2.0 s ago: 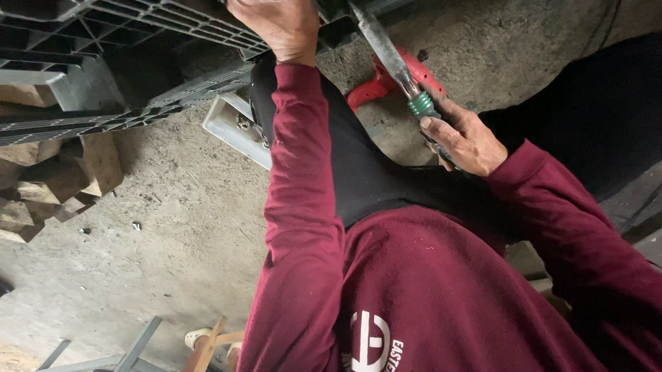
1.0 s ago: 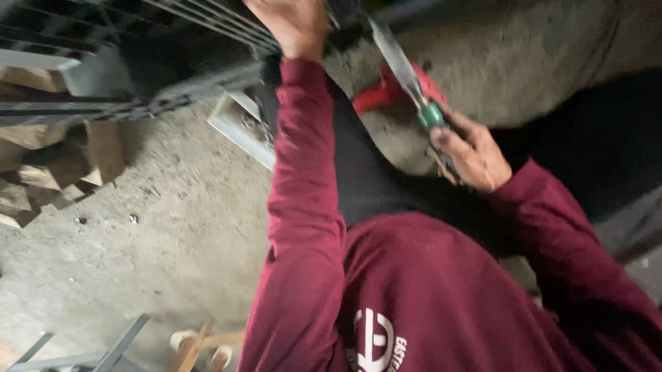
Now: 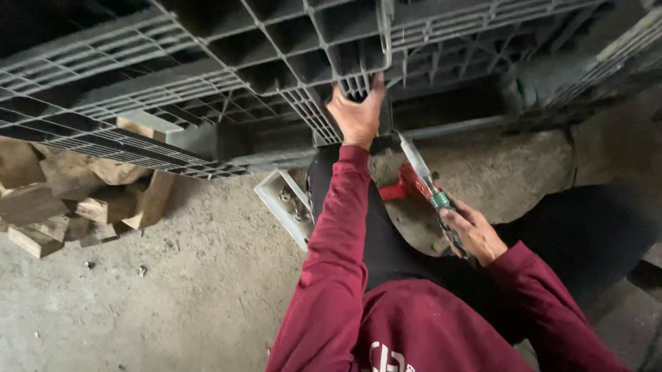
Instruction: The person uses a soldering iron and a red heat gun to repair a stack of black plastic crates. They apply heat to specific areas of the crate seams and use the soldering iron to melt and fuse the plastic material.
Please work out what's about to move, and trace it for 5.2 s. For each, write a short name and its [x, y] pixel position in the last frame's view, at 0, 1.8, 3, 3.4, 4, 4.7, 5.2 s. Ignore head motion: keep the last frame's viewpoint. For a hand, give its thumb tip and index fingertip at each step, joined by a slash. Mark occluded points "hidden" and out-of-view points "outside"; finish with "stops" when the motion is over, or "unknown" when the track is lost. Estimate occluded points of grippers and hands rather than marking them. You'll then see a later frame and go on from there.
soldering iron with green and black handle: [434, 191] [435, 198] [469, 161] [458, 161] [458, 170] [551, 193] [537, 208]
right hand: [443, 212]/[438, 197] [444, 221]/[441, 199] [491, 182]/[480, 164] [470, 188]/[464, 160] [469, 197]/[471, 175] [533, 212]/[551, 204] [520, 235]/[548, 214]

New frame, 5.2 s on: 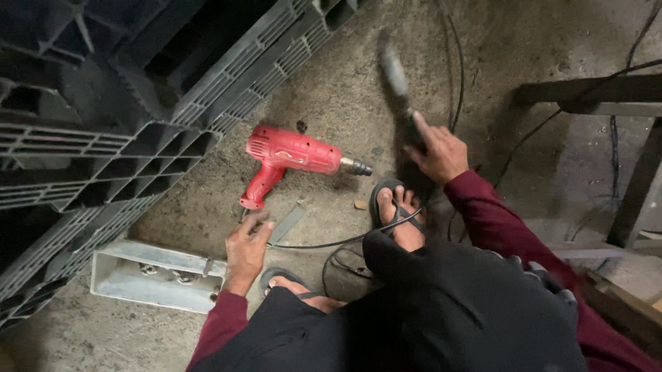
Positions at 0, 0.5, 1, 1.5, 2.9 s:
soldering iron with green and black handle: [407, 110] [387, 107] stops
left hand: [269, 224]/[265, 215] [226, 229]/[221, 220] [236, 234]/[232, 226] [247, 241]/[244, 230] [273, 197]/[250, 183]
right hand: [410, 144]/[422, 106] outside [457, 46]/[462, 32] [406, 118]/[403, 114] [280, 179]/[279, 180]

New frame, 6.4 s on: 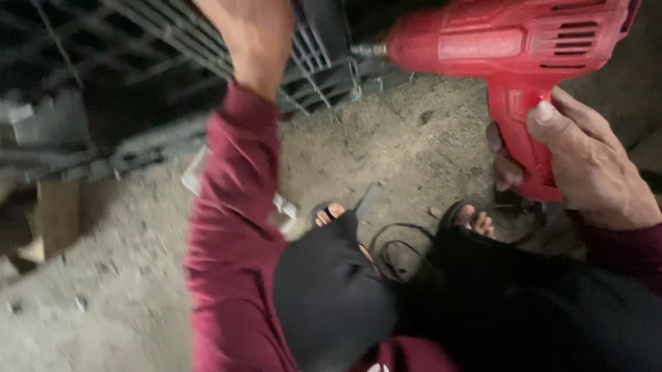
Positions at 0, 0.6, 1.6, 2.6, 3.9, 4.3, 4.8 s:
red heat gun: [517, 52] [550, 43] outside outside outside outside outside
right hand: [533, 112]/[500, 116] [586, 94]/[537, 110] [607, 27]/[559, 53] [613, 20]/[549, 42] [610, 25]/[549, 53] [616, 28]/[560, 53] [624, 33]/[566, 62]

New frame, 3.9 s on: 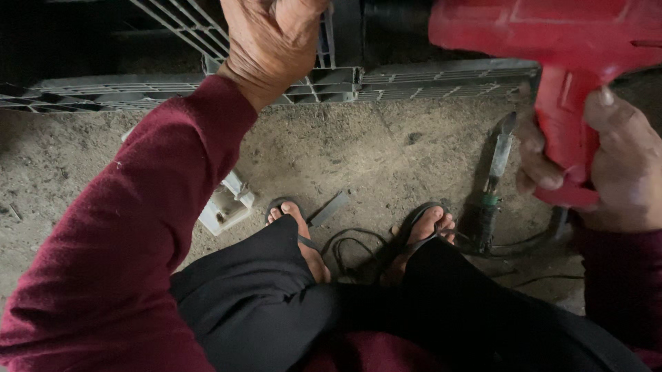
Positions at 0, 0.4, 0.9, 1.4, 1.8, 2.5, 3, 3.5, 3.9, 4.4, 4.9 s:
red heat gun: [556, 36] [557, 42] [560, 50] [559, 62] [561, 70] [556, 98] [549, 115] [561, 85] [569, 67] [566, 45] [563, 46]
left hand: [315, 31]/[314, 22] [302, 26]/[312, 26] [292, 26]/[308, 26] [291, 29]/[307, 28] [289, 21]/[307, 22] [412, 162]/[386, 152] [513, 155]/[507, 117] [519, 115]/[506, 130] [527, 88]/[510, 108] [523, 81]/[513, 81] [524, 94]/[514, 87]
right hand: [601, 97]/[535, 104] [606, 102]/[545, 108] [612, 108]/[549, 118] [605, 113]/[544, 130] [606, 127]/[550, 136] [594, 167]/[534, 170] [574, 187]/[528, 181] [584, 163]/[534, 167] [587, 145]/[525, 158] [596, 109]/[536, 123] [603, 118]/[546, 111]

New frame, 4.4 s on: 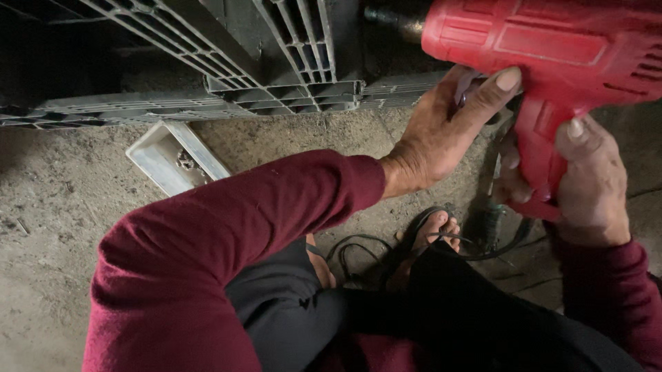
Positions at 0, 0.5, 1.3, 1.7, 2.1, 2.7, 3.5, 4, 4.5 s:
red heat gun: [546, 57] [544, 58] [556, 71] [543, 70] [524, 61] [546, 58] [542, 62] [526, 70] [527, 79]
left hand: [506, 93]/[500, 89] [507, 106]/[502, 96] [422, 277]/[408, 237] [403, 310]/[391, 270] [404, 334]/[390, 305] [418, 269]/[403, 252] [391, 216]/[381, 208] [333, 71]/outside [318, 32]/outside
right hand: [577, 118]/[524, 130] [585, 126]/[532, 118] [571, 127]/[528, 128] [566, 118]/[518, 132] [551, 118]/[508, 133] [571, 114]/[518, 119] [569, 122]/[519, 123] [551, 118]/[508, 119] [547, 134]/[495, 149]

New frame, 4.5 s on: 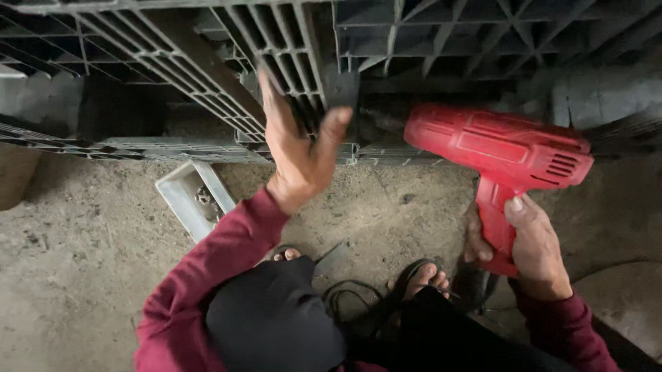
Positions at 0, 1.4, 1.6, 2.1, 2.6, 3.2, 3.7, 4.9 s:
red heat gun: [499, 153] [501, 141] [501, 139] [501, 139] [495, 137] [495, 143] [497, 153] [495, 177]
left hand: [336, 109]/[281, 65] [337, 137]/[301, 104] [337, 136]/[301, 104] [339, 130]/[304, 98] [338, 124]/[305, 92] [337, 121]/[305, 89] [336, 123]/[304, 91] [409, 250]/[414, 213]
right hand: [516, 197]/[478, 207] [523, 184]/[478, 172] [522, 184]/[478, 171] [521, 183]/[479, 174] [515, 181]/[477, 173] [515, 190]/[482, 188] [519, 199]/[483, 190] [513, 225]/[480, 215]

